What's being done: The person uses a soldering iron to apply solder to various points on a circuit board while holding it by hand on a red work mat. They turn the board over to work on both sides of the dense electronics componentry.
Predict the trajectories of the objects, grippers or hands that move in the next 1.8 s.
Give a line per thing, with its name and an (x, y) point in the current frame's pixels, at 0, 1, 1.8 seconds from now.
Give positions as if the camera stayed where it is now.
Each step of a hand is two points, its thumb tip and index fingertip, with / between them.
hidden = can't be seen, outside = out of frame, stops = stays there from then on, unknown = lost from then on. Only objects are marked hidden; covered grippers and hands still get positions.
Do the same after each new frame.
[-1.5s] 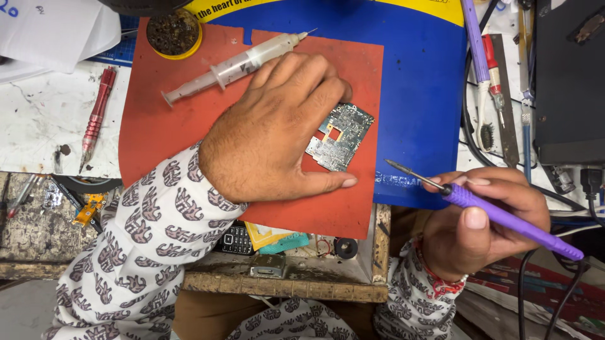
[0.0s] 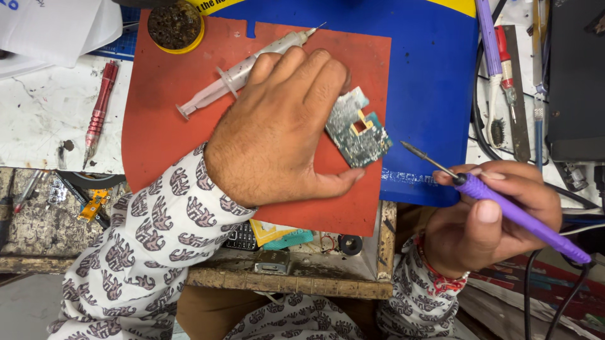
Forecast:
small green circuit board: (357, 128) (343, 139) (337, 145)
purple soldering iron: (499, 204) (476, 201) (471, 206)
left hand: (353, 172)/(342, 82) (338, 172)/(350, 109) (341, 174)/(352, 127)
right hand: (491, 200)/(503, 178) (458, 195)/(466, 177) (448, 194)/(456, 182)

